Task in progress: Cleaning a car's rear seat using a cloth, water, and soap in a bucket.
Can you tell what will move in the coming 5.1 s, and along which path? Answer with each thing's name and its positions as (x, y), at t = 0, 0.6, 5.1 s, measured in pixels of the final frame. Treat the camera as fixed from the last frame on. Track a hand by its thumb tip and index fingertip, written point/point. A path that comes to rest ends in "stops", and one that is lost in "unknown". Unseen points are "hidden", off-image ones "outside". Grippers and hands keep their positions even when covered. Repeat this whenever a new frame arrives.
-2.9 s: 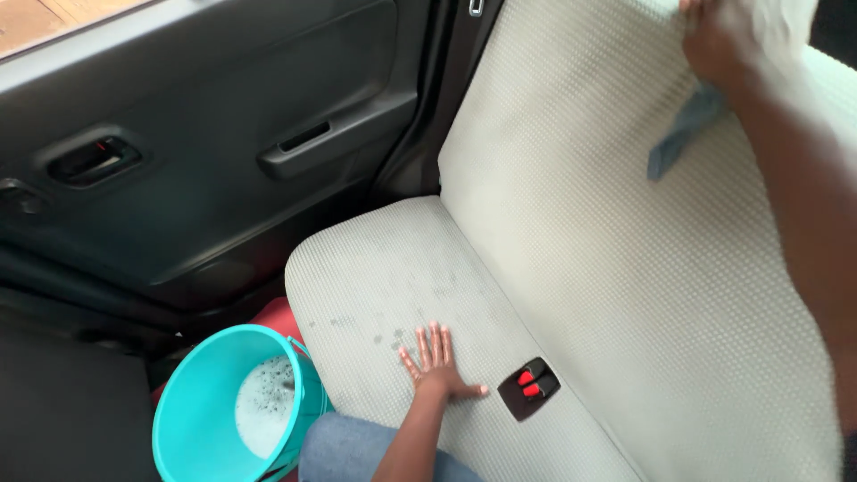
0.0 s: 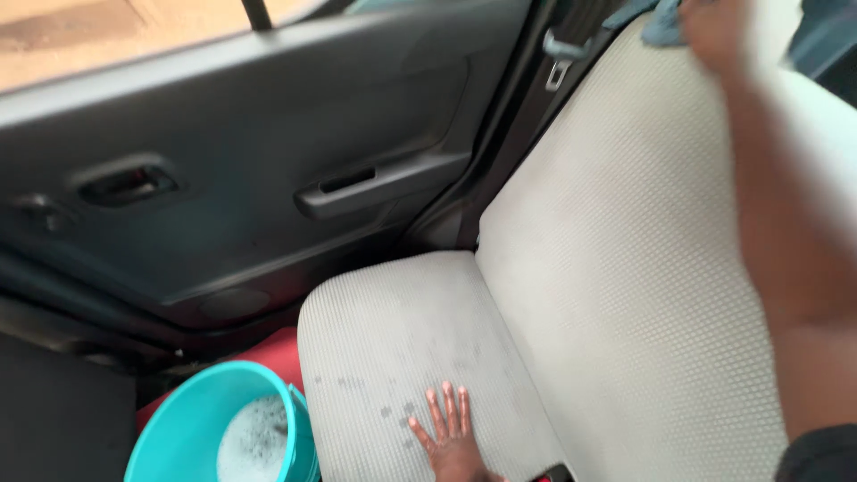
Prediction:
blue cleaning cloth: hidden (724, 57) (601, 49)
left hand: (485, 466)/(455, 390) (450, 437)/(454, 402) outside/(451, 396)

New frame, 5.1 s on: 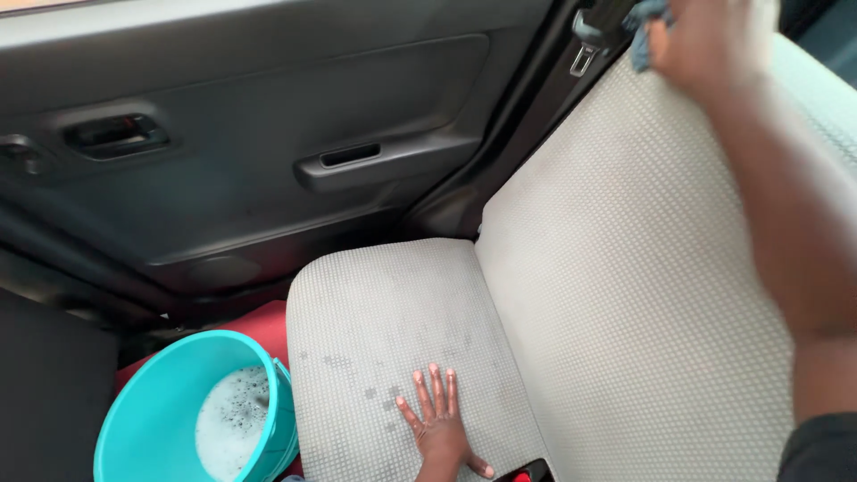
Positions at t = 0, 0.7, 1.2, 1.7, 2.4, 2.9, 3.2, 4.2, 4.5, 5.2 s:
blue cleaning cloth: (645, 32) (654, 417) (591, 364) (700, 147) (492, 236) (737, 112) (551, 174) outside outside outside
left hand: (486, 480)/(443, 371) (520, 454)/(485, 372) (574, 344)/(555, 373) (768, 204)/(726, 166) (502, 250)/(487, 254) (699, 136)/(722, 87) (543, 210)/(543, 176) outside outside outside
right hand: (648, 36)/(673, 26) (668, 377)/(655, 342) unknown

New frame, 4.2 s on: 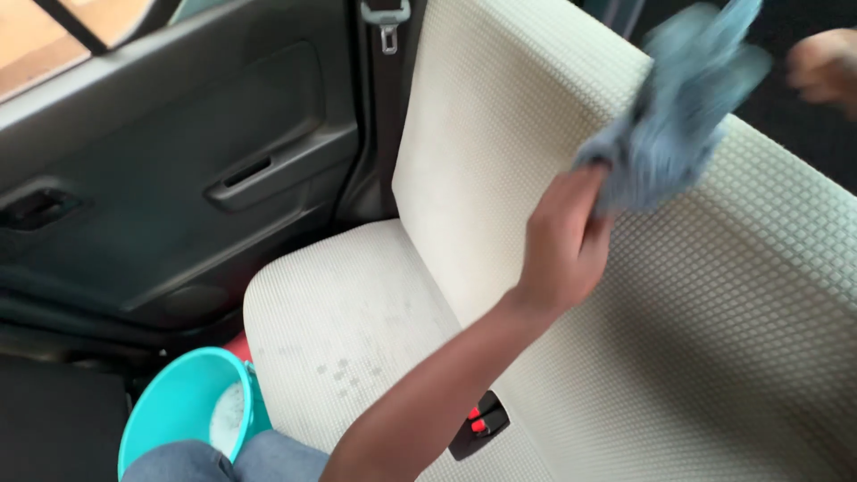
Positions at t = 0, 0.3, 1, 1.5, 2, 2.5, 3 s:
blue cleaning cloth: (676, 120) (769, 110) (678, 105) (574, 7) (617, 46) (550, 61) outside
left hand: (608, 209)/(604, 173) (790, 213)/(779, 172) (674, 160)/(701, 94) (549, 55)/(561, 2) (584, 88)/(551, 25) (516, 35)/(503, 34) outside
right hand: (787, 98)/(809, 74) (769, 80)/(775, 79) (714, 85)/(779, 60) (640, 150)/(712, 97) (635, 159)/(716, 70) (637, 164)/(704, 86) (619, 183)/(686, 89)

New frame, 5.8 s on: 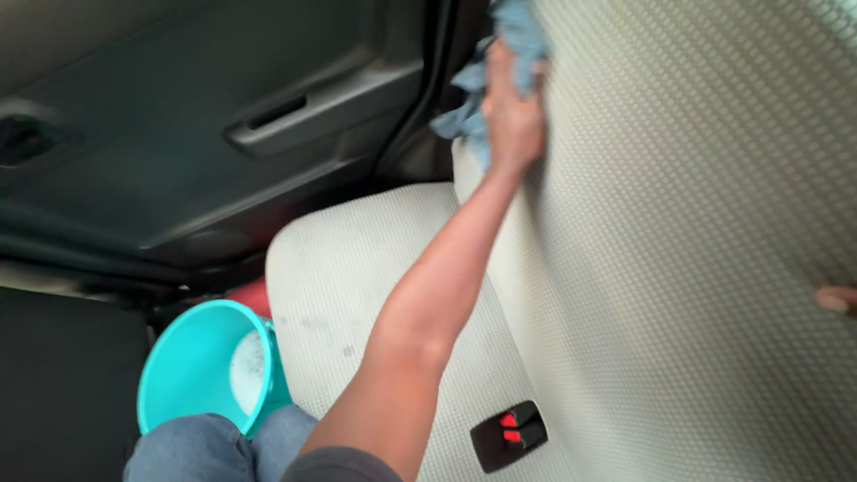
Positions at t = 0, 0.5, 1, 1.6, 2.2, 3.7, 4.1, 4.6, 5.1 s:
blue cleaning cloth: (493, 74) (458, 196) (439, 149) (491, 303) (338, 431) (253, 384) stops
left hand: (541, 74)/(510, 43) (465, 194)/(461, 185) (459, 149)/(446, 141) (507, 333)/(494, 320) (292, 460)/(276, 427) outside outside (319, 481)/(324, 481) outside

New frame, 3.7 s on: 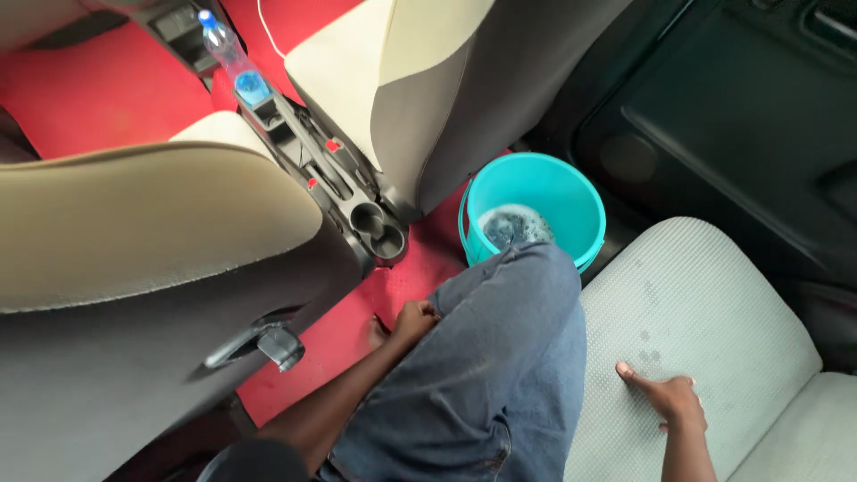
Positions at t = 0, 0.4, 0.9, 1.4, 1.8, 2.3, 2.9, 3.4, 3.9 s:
small thin grey card: hidden hidden hidden hidden hidden (543, 220) (632, 332) (633, 328) hidden
left hand: (435, 311)/(434, 313) (425, 301)/(414, 301) (440, 317)/(435, 320) (437, 321)/(429, 325) (431, 311)/(426, 310) (544, 269)/(533, 200) (628, 312)/(638, 293) (626, 322)/(642, 304) (616, 314)/(621, 310)
right hand: (617, 365)/(700, 387) (612, 366)/(695, 381) (624, 368)/(705, 389) (629, 375)/(719, 400) (635, 384)/(720, 405) (659, 353)/(673, 331) (649, 362)/(656, 331) (630, 374)/(632, 356) outside

